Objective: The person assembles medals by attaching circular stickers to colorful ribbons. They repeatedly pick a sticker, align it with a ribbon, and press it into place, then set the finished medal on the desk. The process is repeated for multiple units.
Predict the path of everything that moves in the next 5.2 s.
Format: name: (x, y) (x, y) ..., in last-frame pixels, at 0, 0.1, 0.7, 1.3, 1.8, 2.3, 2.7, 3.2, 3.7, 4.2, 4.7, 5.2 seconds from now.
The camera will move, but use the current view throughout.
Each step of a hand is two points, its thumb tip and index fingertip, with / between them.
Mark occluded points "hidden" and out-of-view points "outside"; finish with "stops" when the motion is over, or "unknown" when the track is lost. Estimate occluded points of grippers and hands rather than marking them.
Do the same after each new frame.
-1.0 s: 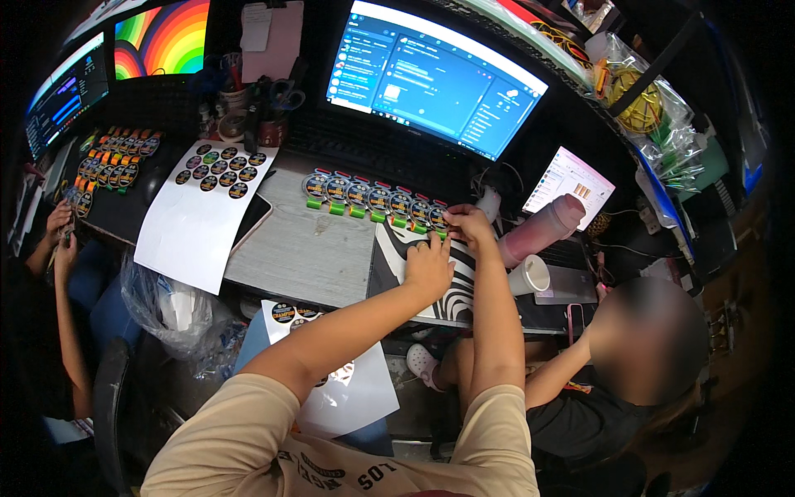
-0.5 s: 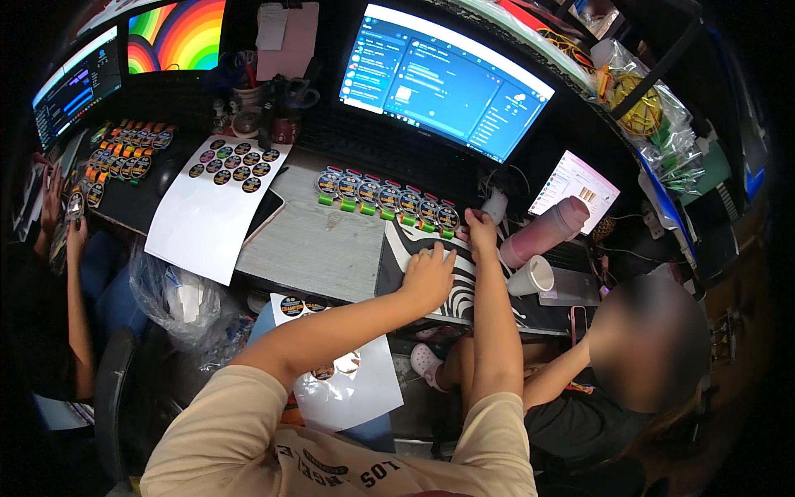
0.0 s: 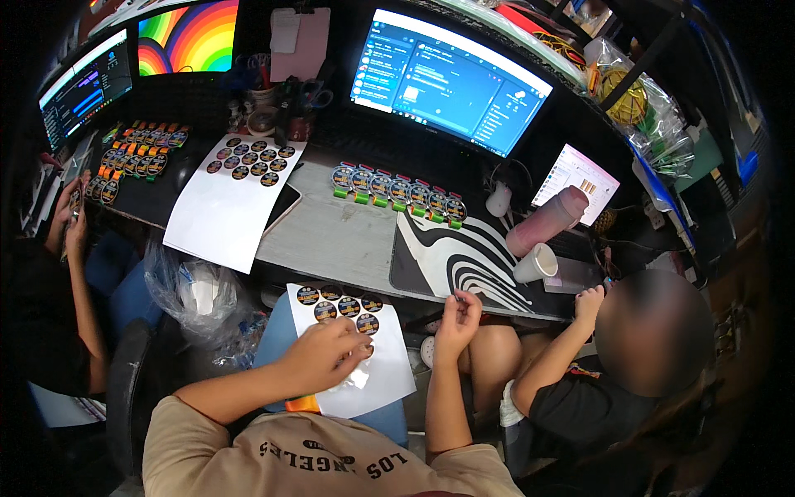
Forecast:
clear medal with rainbow ribbon: hidden hidden hidden hidden (308, 400) (294, 408) (322, 393) (269, 377) (252, 352) (298, 320) (317, 305) (330, 307)
left hand: (364, 356)/(369, 343) (343, 351)/(345, 340) (294, 378)/(284, 365) (299, 398)/(298, 384) (294, 415)/(298, 401) (303, 413)/(309, 390) (287, 355)/(337, 360) (242, 371)/(268, 403) (287, 379)/(281, 351) (335, 328)/(334, 315) (360, 312)/(360, 302) (383, 311)/(384, 307)
right hand: (450, 298)/(455, 292) (442, 310)/(447, 305) (401, 361)/(398, 356) (356, 373)/(351, 370) (309, 417)/(303, 403) (303, 415)/(299, 405) (336, 364)/(333, 366) (352, 346)/(351, 336) (368, 340)/(378, 328) (381, 348)/(389, 339) stops

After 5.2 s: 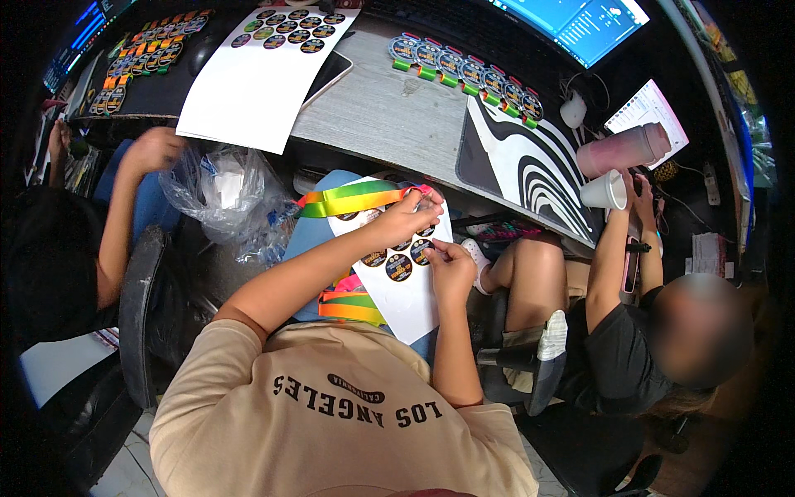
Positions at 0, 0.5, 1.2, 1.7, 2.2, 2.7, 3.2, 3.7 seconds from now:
right hand: (427, 253)/(436, 243) (429, 248)/(435, 245) (425, 251)/(431, 245) (432, 248)/(437, 235) (433, 244)/(439, 233) stops

